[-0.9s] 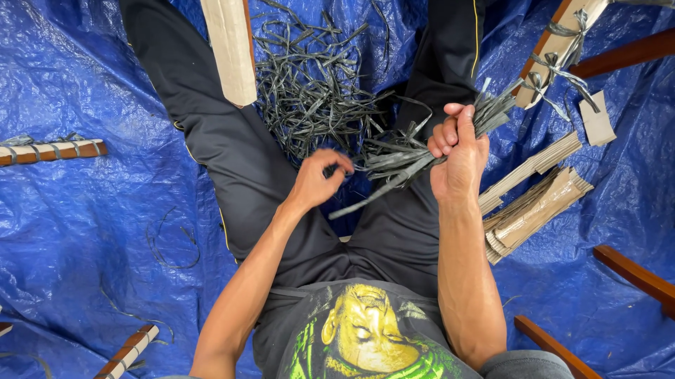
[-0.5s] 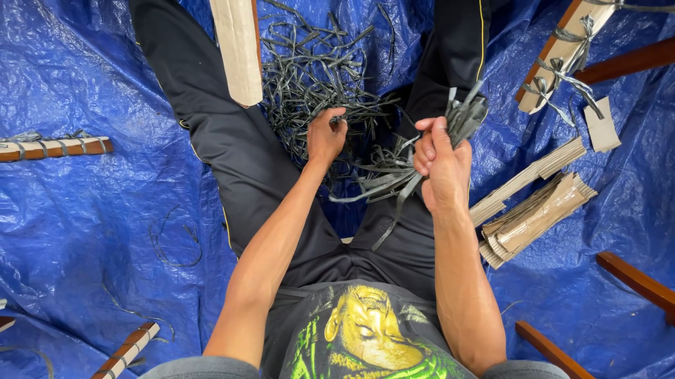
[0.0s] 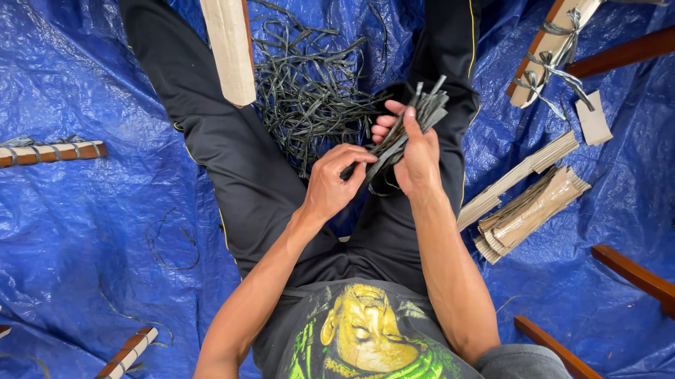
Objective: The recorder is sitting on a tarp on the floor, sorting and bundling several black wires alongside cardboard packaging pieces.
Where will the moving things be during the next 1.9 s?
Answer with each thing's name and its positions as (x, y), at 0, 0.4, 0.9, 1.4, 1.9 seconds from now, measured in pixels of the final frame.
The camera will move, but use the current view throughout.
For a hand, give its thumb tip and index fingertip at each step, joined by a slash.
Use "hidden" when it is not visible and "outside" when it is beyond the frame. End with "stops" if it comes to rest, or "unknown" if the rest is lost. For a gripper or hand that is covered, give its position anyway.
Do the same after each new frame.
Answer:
bundle of black wire strips: (406, 132) (428, 134) (441, 138) (444, 145) (421, 148)
single black wire strip: (378, 154) (391, 152) hidden hidden hidden
left hand: (364, 164)/(371, 158) (350, 181)/(358, 175) (336, 174)/(346, 169) (350, 134)/(357, 125) (324, 109)/(323, 99)
right hand: (410, 110)/(388, 106) (439, 103)/(418, 107) (464, 102)/(446, 116) (461, 114)/(444, 131) (428, 118)/(423, 145)

